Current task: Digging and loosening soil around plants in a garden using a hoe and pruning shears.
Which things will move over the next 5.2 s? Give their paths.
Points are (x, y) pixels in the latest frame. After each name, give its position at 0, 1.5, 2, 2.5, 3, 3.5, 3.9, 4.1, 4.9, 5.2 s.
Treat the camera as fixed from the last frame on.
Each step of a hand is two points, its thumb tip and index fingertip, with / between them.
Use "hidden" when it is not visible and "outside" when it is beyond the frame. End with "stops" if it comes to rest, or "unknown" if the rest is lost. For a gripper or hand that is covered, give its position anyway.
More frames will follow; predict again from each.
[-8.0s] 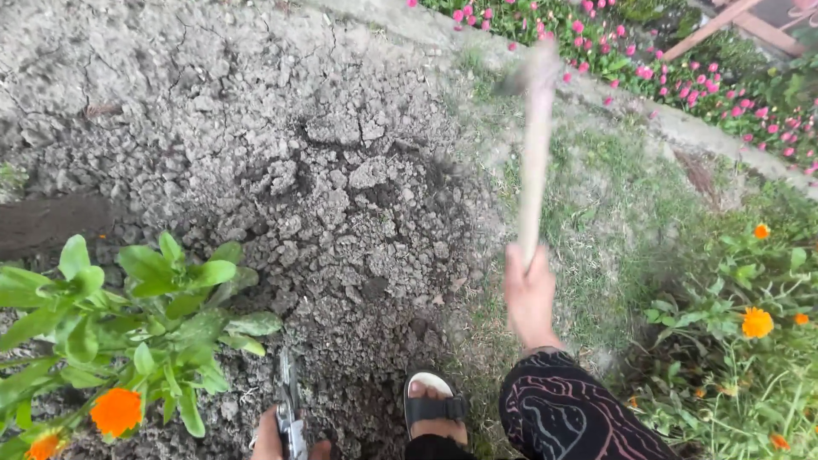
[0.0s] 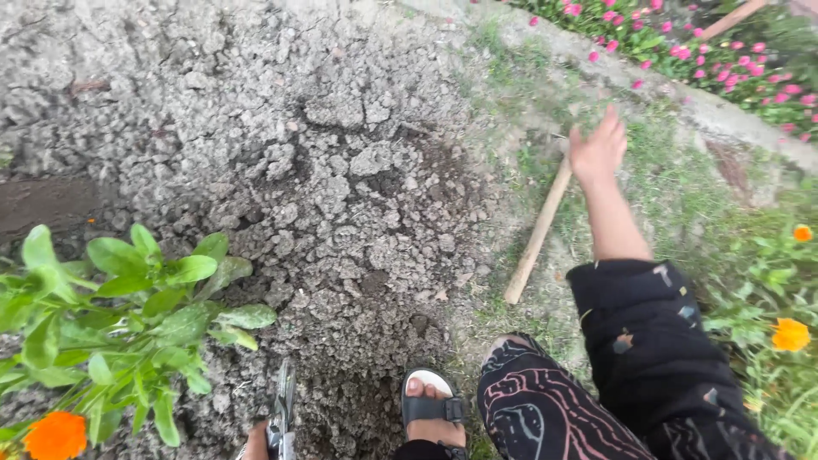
wooden-handled hoe: (542, 220) (522, 60) (492, 109) (430, 176) (528, 23) (503, 44) (404, 180) (440, 95) (400, 92) (379, 203)
metal pruning shears: hidden (259, 421) (273, 414) (279, 410) (284, 416) (282, 418) (284, 412) (275, 418) (282, 425) (284, 416)
right hand: (570, 132)/(606, 114) (484, 106)/(505, 96) (486, 188)/(502, 185) (428, 197)/(440, 192) (466, 82)/(483, 75) (463, 101)/(469, 106) (397, 218)/(398, 229) (420, 173)/(421, 182) (392, 152)/(378, 176) (387, 230)/(384, 254)

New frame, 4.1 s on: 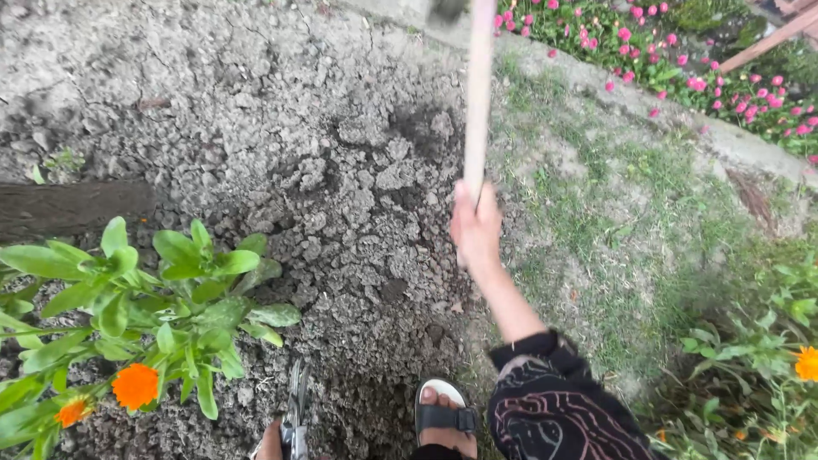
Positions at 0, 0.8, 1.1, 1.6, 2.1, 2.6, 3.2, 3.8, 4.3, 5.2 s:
wooden-handled hoe: (477, 121) (441, 118) (414, 217) (376, 240) (368, 295) (436, 280) (478, 211) (418, 155) (465, 33) (362, 191)
metal pruning shears: (297, 422) (306, 427) (306, 421) (321, 413) (317, 416) (317, 413) (323, 398) (312, 417) (302, 413) (295, 406)
left hand: (284, 418)/(289, 412) (326, 457)/(298, 424) (297, 424)/(301, 417) (314, 424)/(305, 400) (343, 442)/(304, 400) (340, 437)/(310, 402) (304, 391)/(313, 382) (308, 413)/(311, 401) (320, 427)/(299, 411) (324, 424)/(287, 396)
right hand: (456, 190)/(455, 198) (431, 170)/(418, 190) (421, 241)/(417, 264) (397, 268)/(398, 291) (390, 322)/(395, 342) (456, 308)/(451, 328) (488, 226)/(479, 248) (419, 174)/(422, 183) (431, 93)/(441, 91) (374, 238)/(378, 247)

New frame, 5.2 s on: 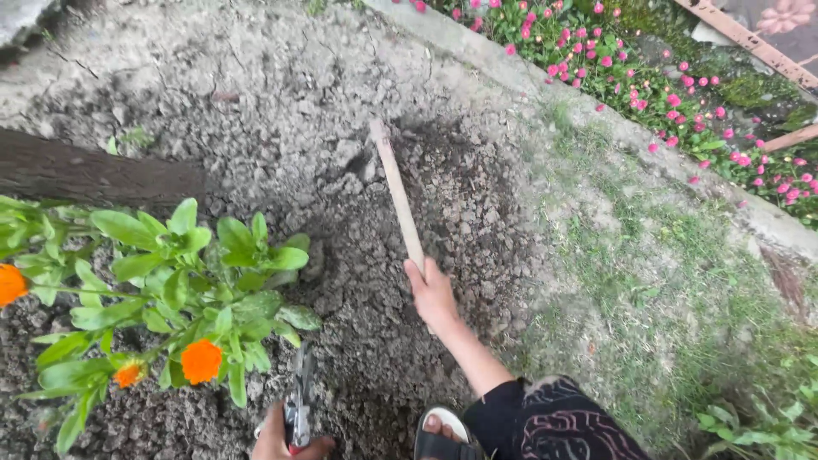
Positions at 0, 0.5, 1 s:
wooden-handled hoe: (403, 211) (354, 212) (316, 102)
right hand: (406, 257)/(408, 267) (368, 239)/(377, 244) (329, 181)/(341, 184)

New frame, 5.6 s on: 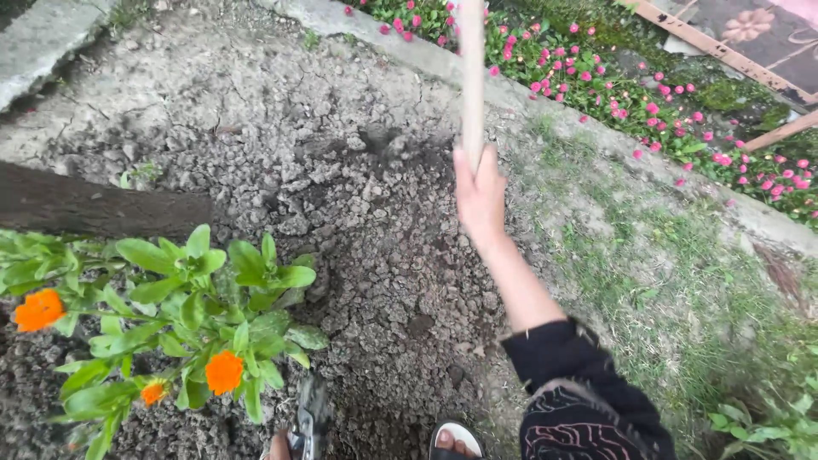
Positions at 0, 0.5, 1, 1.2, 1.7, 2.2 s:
wooden-handled hoe: (473, 89) (446, 185) (491, 54) (474, 170) (521, 76) (589, 24)
right hand: (457, 150)/(465, 163) (441, 218)/(441, 228) (473, 118)/(479, 119) (471, 194)/(475, 208) (498, 140)/(507, 139) (553, 66)/(547, 75)

